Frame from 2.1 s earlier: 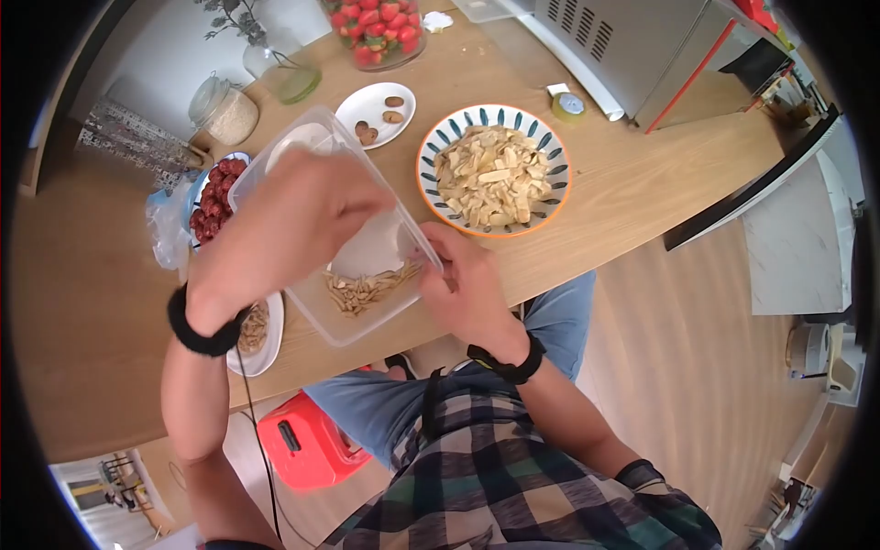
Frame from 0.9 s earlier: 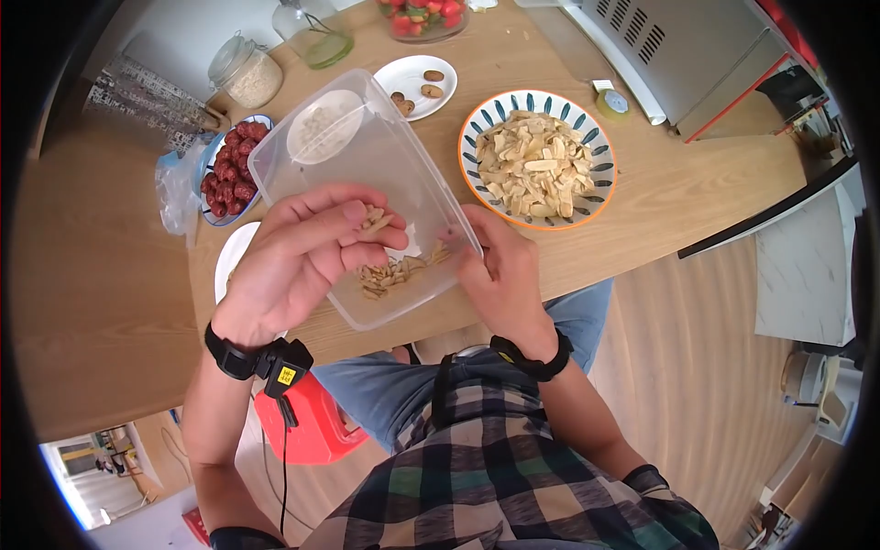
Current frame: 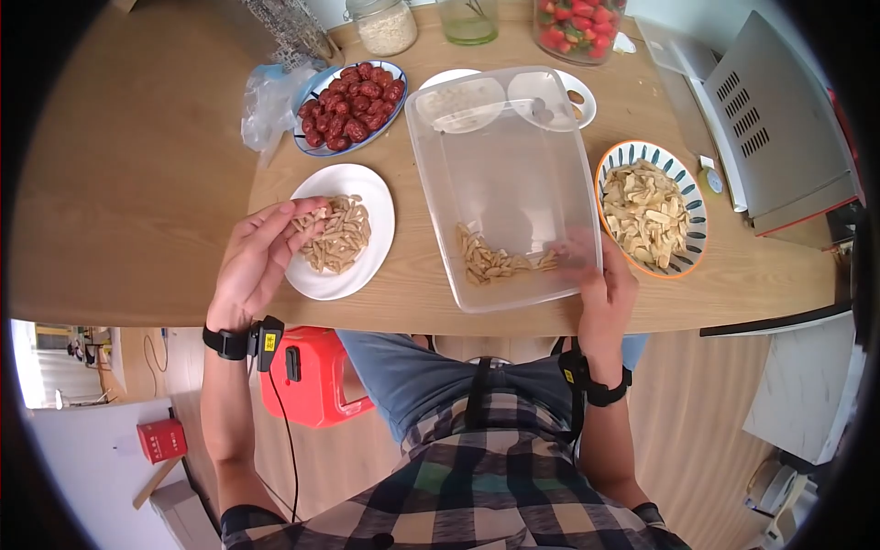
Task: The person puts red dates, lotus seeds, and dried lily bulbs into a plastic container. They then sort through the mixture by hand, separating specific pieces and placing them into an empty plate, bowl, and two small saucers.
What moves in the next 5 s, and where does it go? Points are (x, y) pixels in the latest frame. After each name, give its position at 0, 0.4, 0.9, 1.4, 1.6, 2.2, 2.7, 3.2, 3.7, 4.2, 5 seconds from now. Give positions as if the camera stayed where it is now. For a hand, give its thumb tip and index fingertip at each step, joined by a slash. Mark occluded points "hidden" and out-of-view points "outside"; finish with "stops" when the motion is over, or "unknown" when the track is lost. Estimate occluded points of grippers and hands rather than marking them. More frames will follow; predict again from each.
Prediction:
pinch of small beige dried pieces: hidden hidden hidden hidden (536, 234) (529, 206) (541, 202) (557, 197) (302, 221) (308, 219) (315, 220)
left hand: (286, 204)/(313, 206) (322, 188)/(336, 171) (506, 286)/(551, 273) (500, 268)/(510, 257) (523, 247)/(534, 237) (519, 218)/(532, 212) (654, 183)/(646, 174) (551, 200)/(558, 189) (300, 225)/(307, 211) (297, 220)/(307, 209) (307, 228)/(307, 213)

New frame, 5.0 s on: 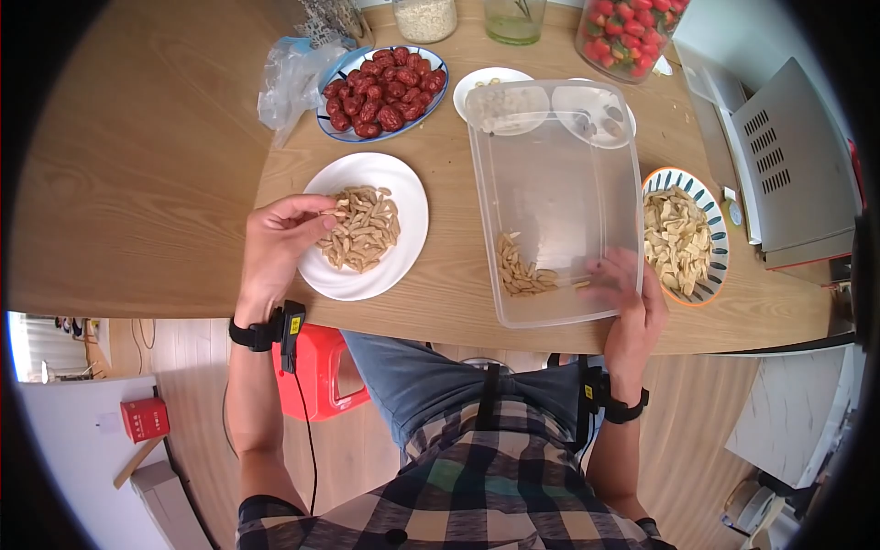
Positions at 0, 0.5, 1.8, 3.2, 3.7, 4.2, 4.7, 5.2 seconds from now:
clear plastic container: (557, 202) (556, 202) (552, 202) (565, 221) (566, 232) (565, 205) (569, 199) (552, 200)
left hand: (329, 220)/(330, 203) (325, 210)/(330, 201) (358, 208)/(367, 190) (692, 200)/(694, 192) (663, 222)/(670, 210) (553, 310)/(573, 294) (566, 257)/(580, 252) (470, 219)/(485, 202)

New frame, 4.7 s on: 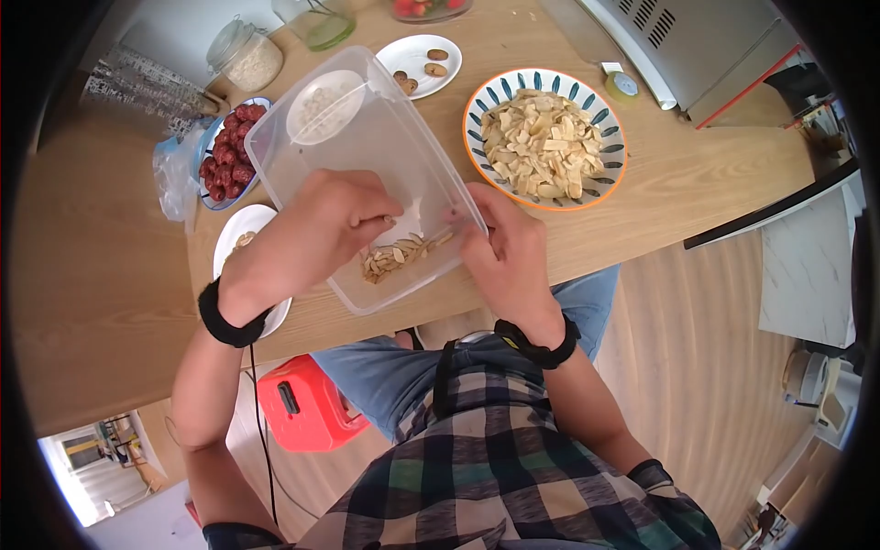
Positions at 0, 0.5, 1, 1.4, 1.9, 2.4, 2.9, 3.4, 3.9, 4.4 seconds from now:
clear plastic container: (367, 170) (366, 178) (372, 179) (372, 179) (373, 178) (373, 178) (368, 179) (365, 173) (365, 172) (385, 198)
pinch of small beige dried pieces: hidden (259, 241) (222, 263) (223, 274) hidden hidden hidden hidden hidden hidden
pale dried slice: hidden hidden hidden hidden (224, 274) (217, 272) (269, 245) (392, 207) (389, 179) hidden
left hand: (381, 227)/(396, 214) (251, 247)/(262, 226) (225, 274)/(228, 255) (219, 277)/(222, 261) (215, 277)/(221, 262) (208, 276)/(215, 262) (250, 242)/(268, 226) (383, 211)/(390, 207) (374, 182)/(386, 168) (498, 63)/(506, 57)

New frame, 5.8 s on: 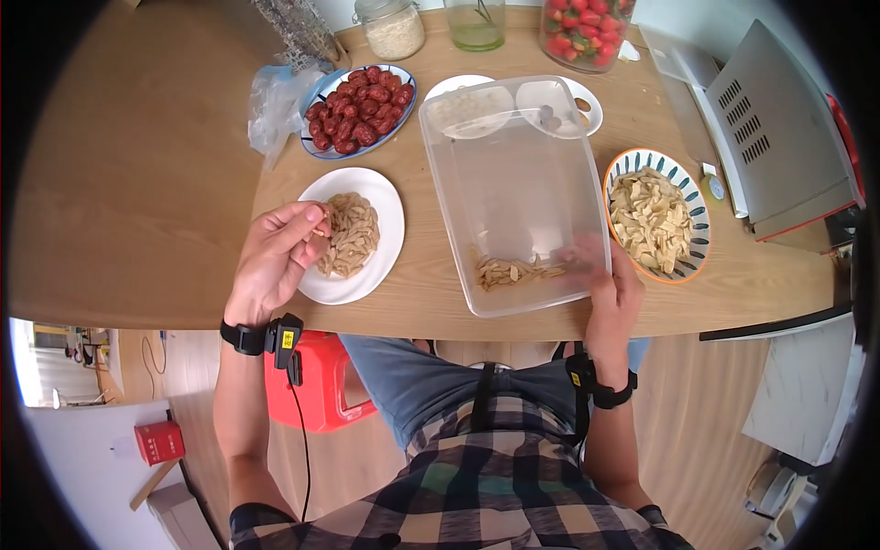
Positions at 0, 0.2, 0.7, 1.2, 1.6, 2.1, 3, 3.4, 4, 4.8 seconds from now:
clear plastic container: (516, 195) (515, 196) (516, 195) (516, 195) (515, 196) (514, 194) (564, 209) (562, 218) (541, 196) (536, 219)
left hand: (313, 208)/(326, 213) (306, 199)/(317, 214) (313, 196)/(324, 208) (319, 204)/(322, 201) (316, 208)/(318, 204) (314, 213)/(318, 205) (614, 192)/(650, 198) (600, 204)/(629, 222) (517, 279)/(532, 275) (650, 216)/(664, 213)
right hand: (595, 267)/(585, 239) (596, 267)/(585, 238) (596, 267)/(586, 237) (595, 264)/(585, 237) (597, 265)/(587, 236) (586, 269)/(585, 239) (587, 276)/(608, 240) (586, 276)/(608, 242) (581, 276)/(599, 239) (582, 275)/(595, 238)

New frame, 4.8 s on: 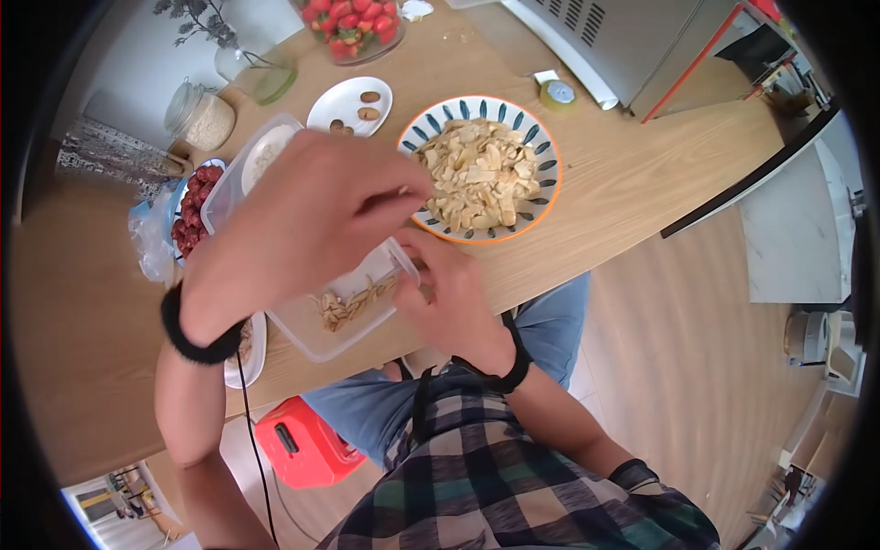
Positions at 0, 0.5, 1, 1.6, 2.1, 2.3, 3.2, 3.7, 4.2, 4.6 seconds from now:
clear plastic container: (323, 254) (307, 235) (307, 235) (307, 236) (309, 237) (309, 237) (306, 240) (307, 235) stops
pinch of small beige dried pieces: hidden hidden hidden hidden hidden hidden hidden (326, 293) (222, 336) hidden
left hand: (391, 203)/(408, 187) (332, 316)/(365, 288) (337, 329)/(345, 315) (275, 313)/(281, 305) (213, 333)/(213, 319) (206, 332)/(207, 321) (331, 332)/(339, 318) (316, 302)/(318, 290) (213, 337)/(216, 324) (196, 339)/(194, 320)
right hand: (397, 281)/(402, 235) (399, 281)/(396, 239) (408, 276)/(395, 243) (409, 274)/(392, 242) (411, 271)/(394, 241) (411, 271)/(395, 242) (407, 277)/(396, 242) (406, 276)/(395, 241) (410, 271)/(394, 241) (412, 270)/(395, 242)

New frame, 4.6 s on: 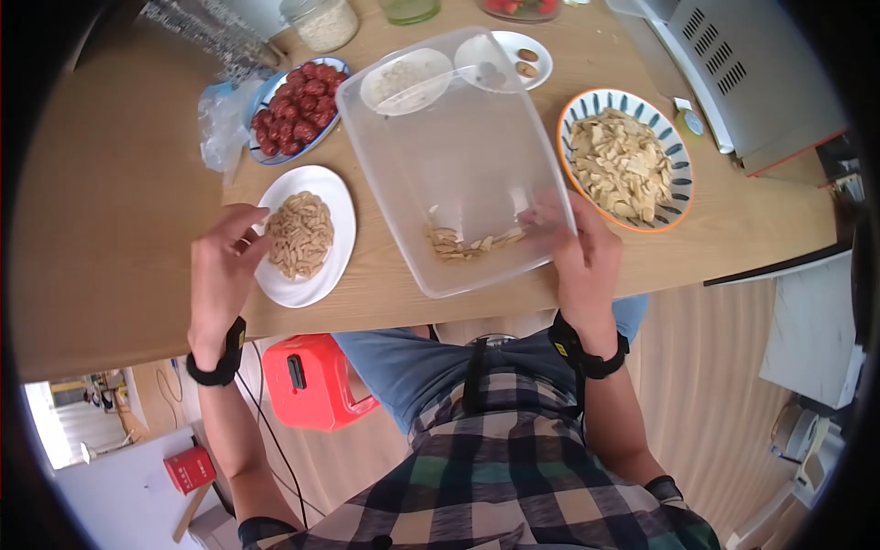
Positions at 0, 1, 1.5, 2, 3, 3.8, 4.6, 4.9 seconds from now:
clear plastic container: (457, 161) (460, 159) (462, 158) (459, 159) (466, 156) (458, 159) (467, 157) (473, 171)
left hand: (261, 237)/(266, 215) (453, 256)/(457, 245) (456, 205)/(463, 197) (280, 238)/(282, 229) (442, 233)/(438, 228) (300, 227)/(309, 205) (442, 235)/(444, 230) (577, 175)/(578, 167)

